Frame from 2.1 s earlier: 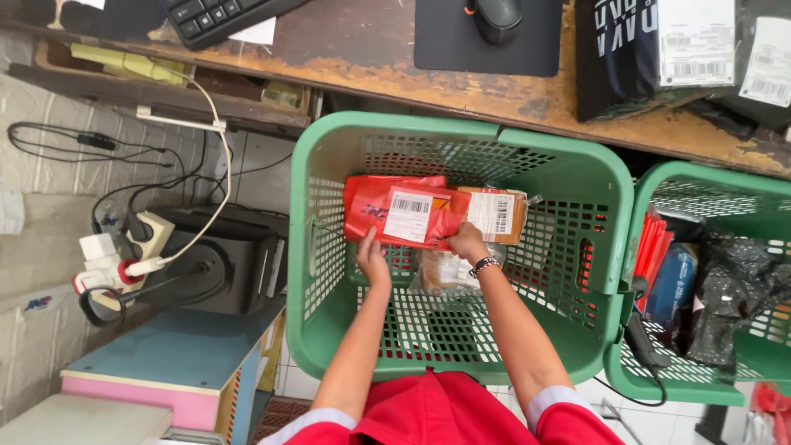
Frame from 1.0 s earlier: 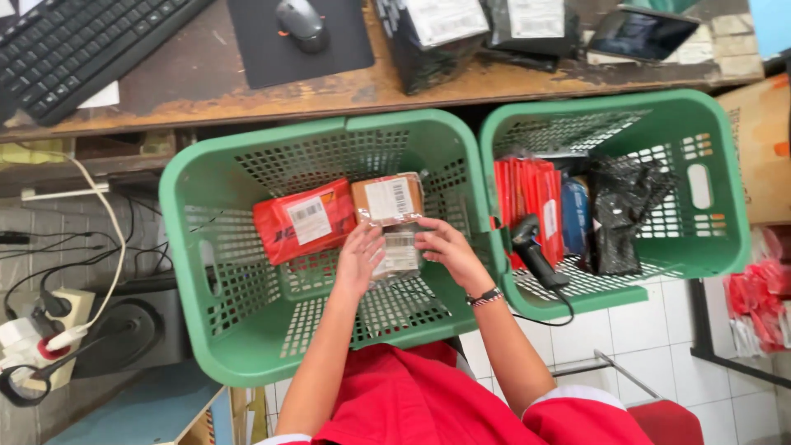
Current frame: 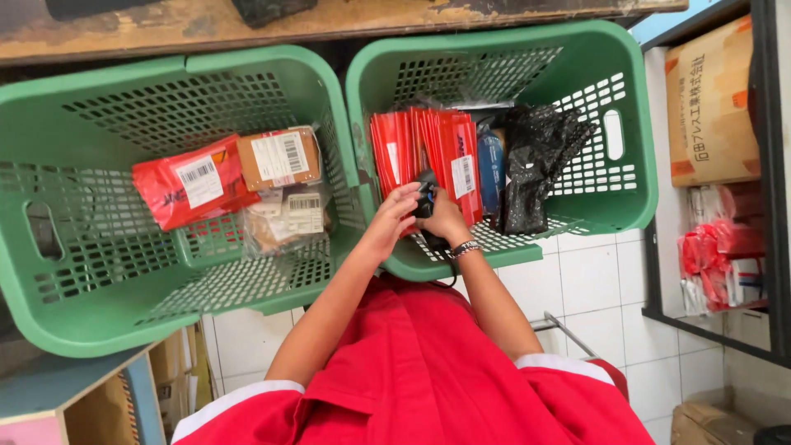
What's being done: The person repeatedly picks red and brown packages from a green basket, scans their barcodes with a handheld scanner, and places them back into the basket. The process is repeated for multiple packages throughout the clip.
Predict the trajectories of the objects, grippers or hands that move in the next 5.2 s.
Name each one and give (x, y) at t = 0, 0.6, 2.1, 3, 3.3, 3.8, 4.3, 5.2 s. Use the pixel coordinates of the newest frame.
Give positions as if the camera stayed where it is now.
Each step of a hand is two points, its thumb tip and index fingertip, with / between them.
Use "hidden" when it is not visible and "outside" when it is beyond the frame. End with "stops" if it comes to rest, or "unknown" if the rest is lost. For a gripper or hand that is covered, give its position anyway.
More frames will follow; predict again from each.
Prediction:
black handheld barcode scanner: (426, 205) (454, 190) hidden (483, 229) hidden hidden hidden hidden
red plastic mailer with barcode label: hidden hidden (436, 147) (420, 167) (429, 171) (454, 192) (439, 193) (408, 193)
left hand: (411, 199)/(417, 185) (405, 198)/(404, 187) (407, 203)/(411, 192) (409, 195)/(405, 179) (419, 205)/(413, 183) (348, 190)/(395, 178) (386, 207)/(386, 192) (361, 211)/(362, 194)
right hand: (413, 218)/(436, 184) (442, 207)/(470, 178) (431, 187)/(441, 185) (457, 205)/(481, 187) (479, 205)/(480, 188) (507, 203)/(507, 187) (505, 205)/(506, 191) (451, 202)/(472, 191)

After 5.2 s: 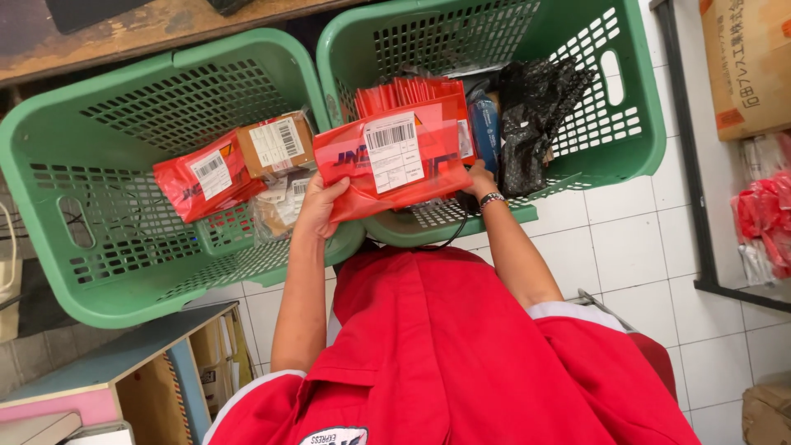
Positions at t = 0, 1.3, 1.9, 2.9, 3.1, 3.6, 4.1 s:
black handheld barcode scanner: hidden (483, 188) (473, 194) (462, 198) (460, 198) (464, 193) (464, 193)
red plastic mailer with barcode label: (393, 157) (390, 131) (382, 130) (385, 147) (388, 152) (390, 159) (371, 153)
left hand: (347, 179)/(347, 162) (346, 156)/(343, 136) (341, 156)/(337, 135) (343, 170)/(342, 152) (346, 173)/(346, 154) (338, 180)/(341, 162) (302, 173)/(306, 169)
right hand: (453, 172)/(476, 161) (471, 205)/(524, 140) (460, 217)/(507, 146) (448, 176)/(455, 164) (456, 164)/(450, 165) (468, 159)/(464, 150) (457, 153)/(456, 147)

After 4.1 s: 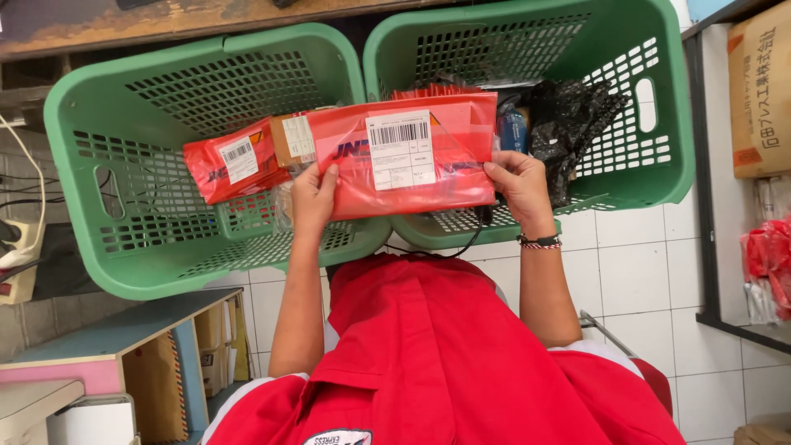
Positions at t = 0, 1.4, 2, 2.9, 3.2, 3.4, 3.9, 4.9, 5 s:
red plastic mailer with barcode label: (403, 155) (218, 192) (215, 166) (228, 167) stops
left hand: (334, 167)/(337, 164) (173, 231)/(185, 219) (200, 197)/(188, 187) (231, 190)/(225, 178) (257, 189)/(253, 171) (293, 177)/(288, 158) (395, 184)/(395, 160) (410, 199)/(412, 180) (415, 196)/(418, 178)
right hand: (489, 164)/(487, 158) (281, 180)/(282, 180) (258, 165)/(261, 162) (253, 181)/(261, 174) (291, 164)/(293, 155) (339, 152)/(340, 140) (468, 177)/(472, 168) (471, 168)/(475, 165) (472, 162)/(476, 161)

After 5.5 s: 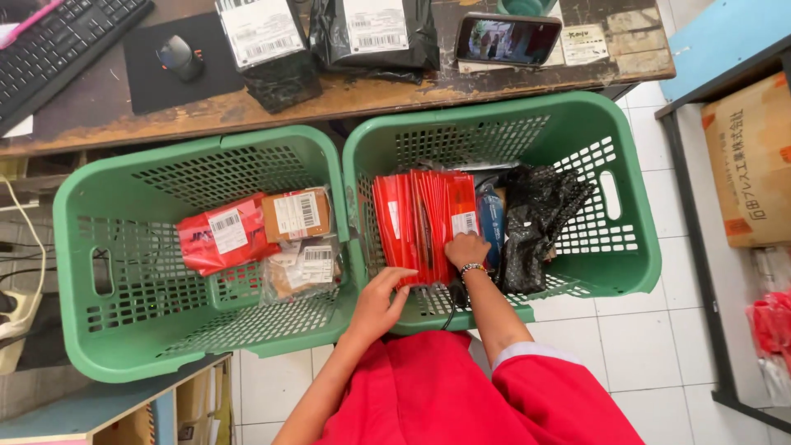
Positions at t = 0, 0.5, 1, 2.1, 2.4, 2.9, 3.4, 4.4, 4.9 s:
black handheld barcode scanner: (459, 292) (459, 292) hidden (459, 271) (483, 248) (448, 268) (440, 275) (439, 240) (440, 260)
red plastic mailer with barcode label: hidden (421, 203) (411, 227) (401, 220) (392, 208) (402, 197) (394, 196) (367, 205) (368, 211)
left hand: (406, 287)/(412, 272) (421, 271)/(407, 240) (399, 244)/(407, 235) (366, 244)/(369, 230) (355, 238)/(357, 225) (365, 227)/(367, 213) (357, 228)/(361, 214) (334, 240)/(331, 224) (331, 245)/(331, 230)
right hand: (452, 244)/(460, 243) (433, 231)/(435, 228) (442, 262)/(441, 251) (448, 262)/(462, 248) (470, 257)/(505, 221) (440, 293)/(479, 234) (434, 304)/(470, 238) (423, 244)/(440, 213) (440, 207)/(436, 204)

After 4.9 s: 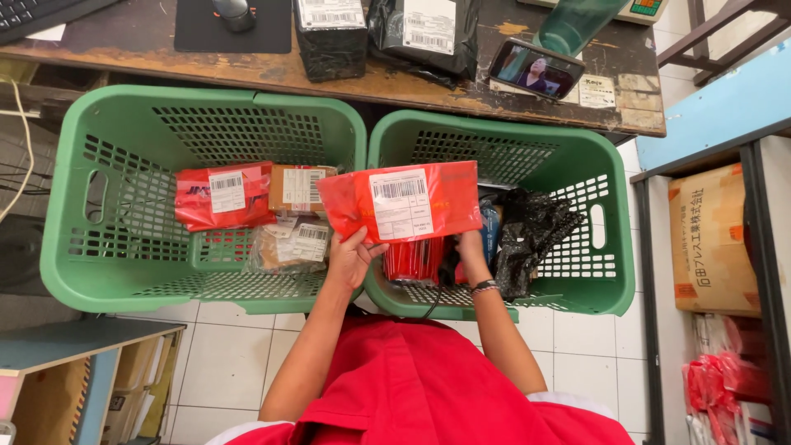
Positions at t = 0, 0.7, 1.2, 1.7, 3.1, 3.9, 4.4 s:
red plastic mailer with barcode label: (400, 203) (350, 206) (262, 225) (218, 224) (245, 187) stops
left hand: (363, 225)/(365, 212) (290, 228)/(289, 215) (192, 247)/(193, 243) (150, 238)/(158, 223) (239, 214)/(237, 199) (388, 235)/(397, 218) (461, 241)/(465, 235)
right hand: (464, 216)/(456, 215) (404, 220)/(403, 210) (314, 229)/(316, 229) (271, 230)/(271, 222) (291, 202)/(295, 192) (455, 236)/(457, 225) (482, 245)/(487, 239)

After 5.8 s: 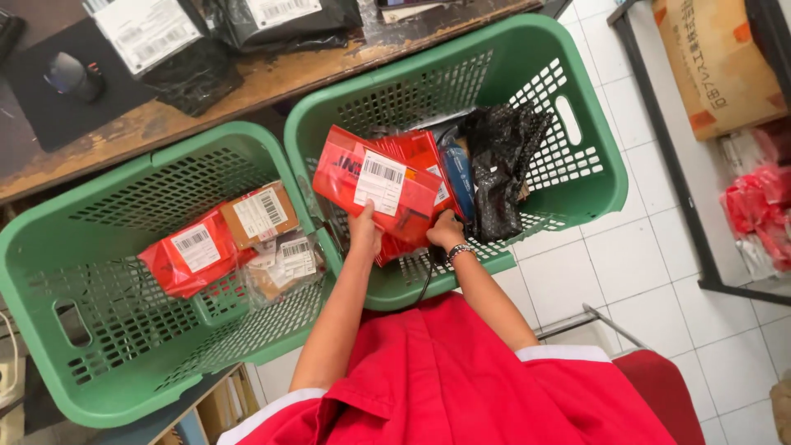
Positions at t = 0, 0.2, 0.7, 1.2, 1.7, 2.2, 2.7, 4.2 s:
black handheld barcode scanner: (439, 247) (438, 240) (453, 208) (420, 248) (409, 266) (411, 260) (436, 218) hidden
red plastic mailer with barcode label: (378, 184) (374, 186) (361, 187) (374, 180) (369, 178) (368, 180) (348, 193) (242, 233)
left hand: (370, 200)/(362, 191) (367, 203)/(358, 191) (362, 207)/(352, 191) (372, 203)/(377, 186) (368, 203)/(372, 185) (365, 204)/(370, 186) (347, 214)/(344, 196) (210, 274)/(193, 262)
right hand: (429, 231)/(451, 212) (420, 224)/(456, 211) (445, 227)/(478, 189) (410, 262)/(453, 205) (402, 276)/(444, 221) (405, 272)/(447, 216) (427, 218)/(460, 188) (293, 240)/(292, 230)

